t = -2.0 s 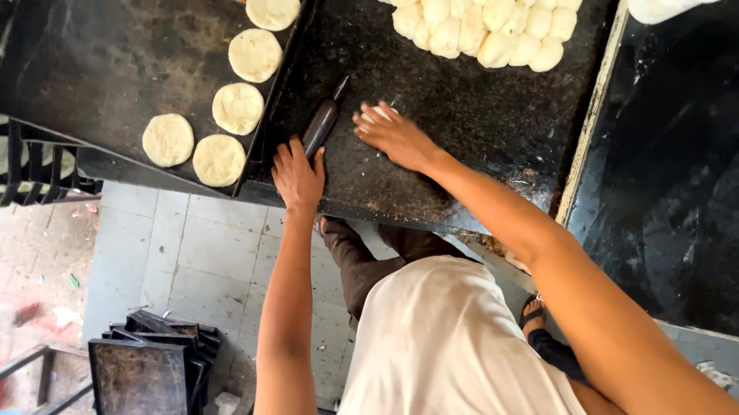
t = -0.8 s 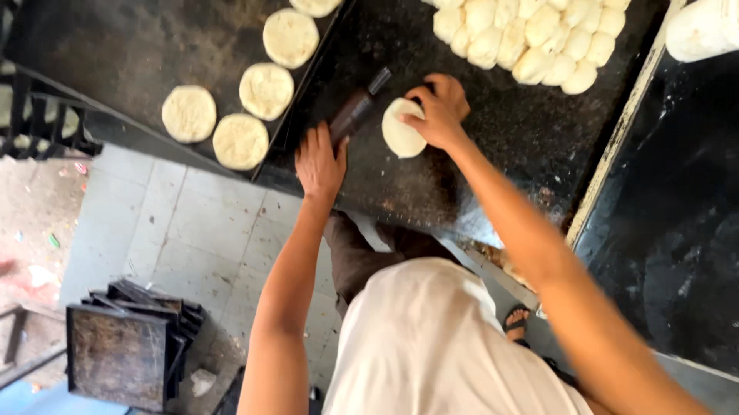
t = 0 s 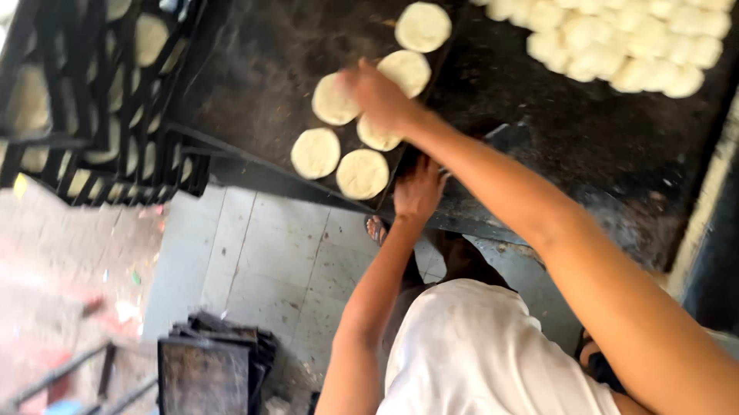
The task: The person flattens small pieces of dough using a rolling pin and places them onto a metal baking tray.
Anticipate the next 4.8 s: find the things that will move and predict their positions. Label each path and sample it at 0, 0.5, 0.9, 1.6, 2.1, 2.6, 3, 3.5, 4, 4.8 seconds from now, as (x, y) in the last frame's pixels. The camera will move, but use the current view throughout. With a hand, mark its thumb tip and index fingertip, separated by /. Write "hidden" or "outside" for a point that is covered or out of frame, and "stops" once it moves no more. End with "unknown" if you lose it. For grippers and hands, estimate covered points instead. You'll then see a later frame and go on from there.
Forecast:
dark wooden rolling pin: (455, 165) (452, 146) (445, 138) (437, 137) (439, 131) (460, 111) (487, 121) (437, 132) (446, 148) (446, 136)
pale dough piece: hidden hidden (548, 134) (507, 124) (483, 116) (495, 134) (493, 141) (490, 141) (347, 36) (351, 44)
left hand: (442, 176)/(431, 159) (443, 168)/(424, 148) (441, 163)/(417, 150) (437, 157)/(411, 147) (437, 156)/(412, 146) (460, 131)/(432, 123) (488, 125)/(457, 110) (444, 152)/(417, 150) (443, 161)/(422, 145) (436, 158)/(419, 140)
right hand: (354, 84)/(348, 83) (575, 76)/(586, 45) (562, 154)/(554, 134) (519, 133)/(504, 118) (495, 132)/(484, 106) (484, 147)/(487, 130) (520, 82)/(517, 79) (492, 129)/(503, 113) (355, 56)/(366, 57) (540, 44)/(534, 21)

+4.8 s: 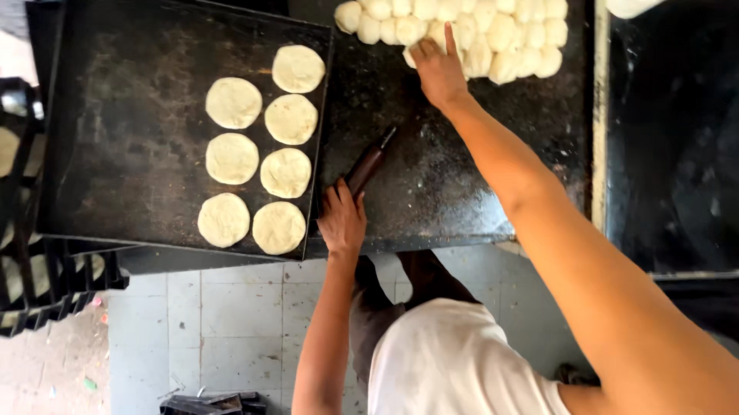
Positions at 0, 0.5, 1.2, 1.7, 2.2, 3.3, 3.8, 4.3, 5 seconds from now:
dark wooden rolling pin: (364, 169) (363, 170) (367, 165) (415, 151) (368, 169) (386, 180) (381, 184) (366, 170) (364, 168)
pale dough piece: (418, 55) (429, 154) (427, 169) (425, 168) (423, 167) (238, 74) (252, 65) stops
pale dough piece: hidden hidden hidden hidden hidden hidden hidden (397, 40) (424, 157)
left hand: (360, 193)/(338, 180) (359, 191)/(336, 183) (366, 175)/(340, 168) (412, 154)/(385, 142) (372, 188)/(350, 186) (382, 200)/(364, 181) (375, 204)/(357, 185) (368, 191)/(344, 180) (370, 191)/(347, 185)
right hand: (425, 64)/(414, 45) (440, 176)/(434, 147) (413, 206)/(415, 164) (432, 109)/(429, 106) (418, 162)/(416, 155) (243, 72)/(257, 75) (350, 96)/(345, 77) (416, 44)/(397, 30) (440, 171)/(413, 152)

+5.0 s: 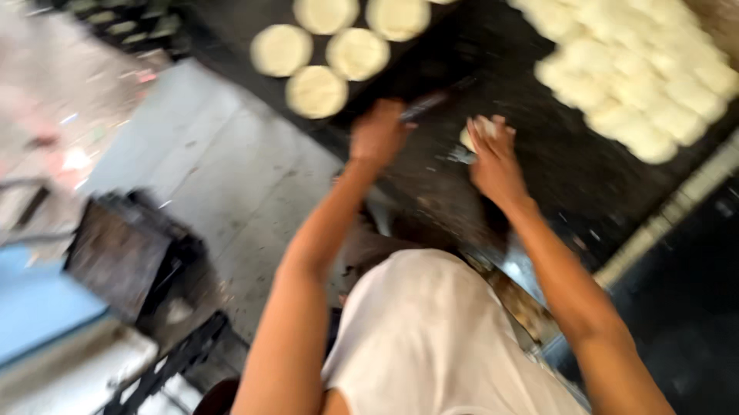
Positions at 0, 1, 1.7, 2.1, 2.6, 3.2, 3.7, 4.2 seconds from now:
dark wooden rolling pin: (423, 106) (461, 149) (435, 129) (440, 142) (424, 123) (423, 104) (424, 108) (462, 137)
pale dough piece: (478, 135) (485, 129) outside (242, 2) stops
pale dough piece: hidden hidden hidden hidden (551, 15) (478, 142) (460, 138) outside
left hand: (411, 129)/(397, 109) (449, 165)/(453, 128) (419, 141)/(411, 123) (413, 155)/(420, 141) (414, 140)/(399, 117) (417, 119)/(393, 102) (415, 126)/(396, 104) (456, 145)/(450, 110)
right hand: (480, 159)/(473, 121) (517, 133)/(525, 122) (273, 7)/(274, 12) (263, 34)/(258, 27) (556, 32)/(563, 2) (481, 167)/(494, 134) (457, 155)/(475, 118) (507, 109)/(507, 113)

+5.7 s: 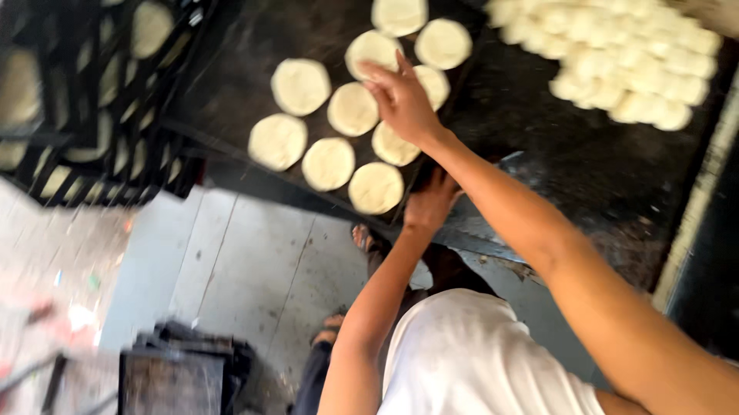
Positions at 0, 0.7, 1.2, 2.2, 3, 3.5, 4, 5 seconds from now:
dark wooden rolling pin: (468, 176) (466, 159) (459, 152) (513, 172) (469, 170) (463, 176) (467, 159) (483, 139)
pale dough piece: hidden (534, 132) (499, 152) (521, 160) (371, 62) (321, 29) stops
pale dough piece: hidden hidden hidden hidden hidden hidden (554, 47) (547, 162)
left hand: (462, 194)/(452, 176) (461, 182)/(439, 164) (455, 174)/(433, 158) (506, 184)/(495, 154) (466, 184)/(445, 167) (464, 191)/(449, 168) (462, 181)/(438, 165) (480, 159)/(457, 141)
right hand: (376, 86)/(368, 78) (542, 144)/(546, 120) (517, 169)/(490, 156) (558, 147)/(558, 134) (397, 51)/(390, 57) (397, 37)/(394, 29) (552, 82)/(555, 57) (503, 185)/(512, 153)

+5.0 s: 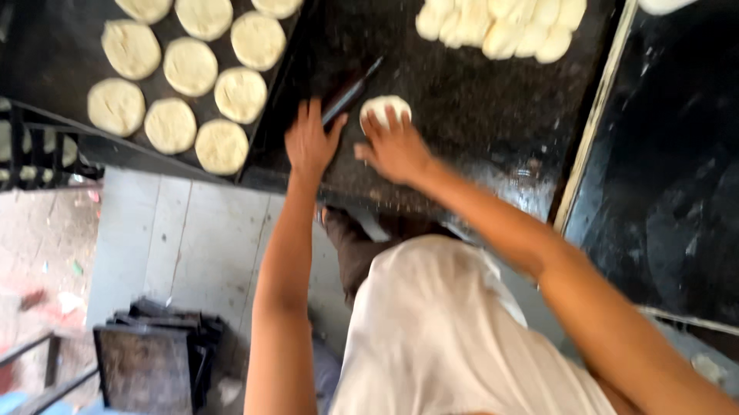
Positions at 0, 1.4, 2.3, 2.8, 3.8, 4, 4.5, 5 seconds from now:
dark wooden rolling pin: (342, 99) (333, 142) (325, 120) (322, 118) (378, 113) (357, 133) (336, 128) (374, 125)
pale dough piece: (385, 114) outside outside stops
pale dough piece: hidden hidden (405, 71) (375, 106) (382, 111) (382, 111) (189, 98) (42, 76)
left hand: (342, 120)/(316, 103) (334, 153)/(315, 135) (326, 139)/(299, 129) (326, 139)/(297, 130) (378, 129)/(354, 107) (356, 156)/(341, 133) (339, 147)/(321, 132) (358, 163)/(353, 143)
right hand: (363, 144)/(368, 110) outside (415, 88)/(403, 66) (391, 112)/(364, 90) (408, 77)/(407, 71) (402, 99)/(410, 82) (189, 77)/(192, 79) (87, 107)/(74, 105)

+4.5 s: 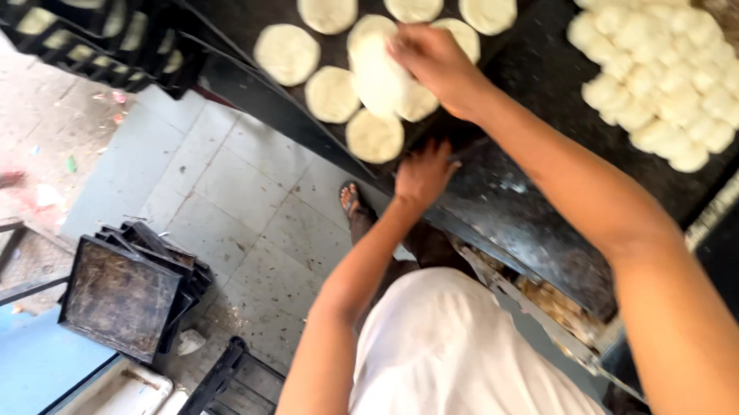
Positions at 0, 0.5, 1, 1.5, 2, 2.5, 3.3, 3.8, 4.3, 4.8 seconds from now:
dark wooden rolling pin: (462, 146) (481, 153) (483, 151) (479, 148) (463, 136) (461, 127) (494, 118) (518, 154) (452, 133) (482, 146)
pale dough piece: (380, 74) outside outside outside stops
pale dough piece: hidden hidden hidden hidden hidden (530, 147) (524, 154) (523, 158) (481, 158) outside
left hand: (457, 166)/(443, 143) (448, 181)/(450, 159) (444, 175)/(445, 150) (442, 171)/(439, 149) (448, 160)/(436, 133) (448, 153)/(434, 127) (484, 141)/(466, 112) (511, 157)/(506, 124) (447, 155)/(438, 135) (439, 167)/(442, 150)
right hand: (392, 54)/(386, 54) (265, 35)/(251, 26) (252, 11)/outside (432, 85)/(420, 78) (568, 151)/(585, 133) (533, 178)/(522, 150) (490, 181)/(515, 144) (564, 133)/(566, 122) (476, 137)/(474, 133) unknown

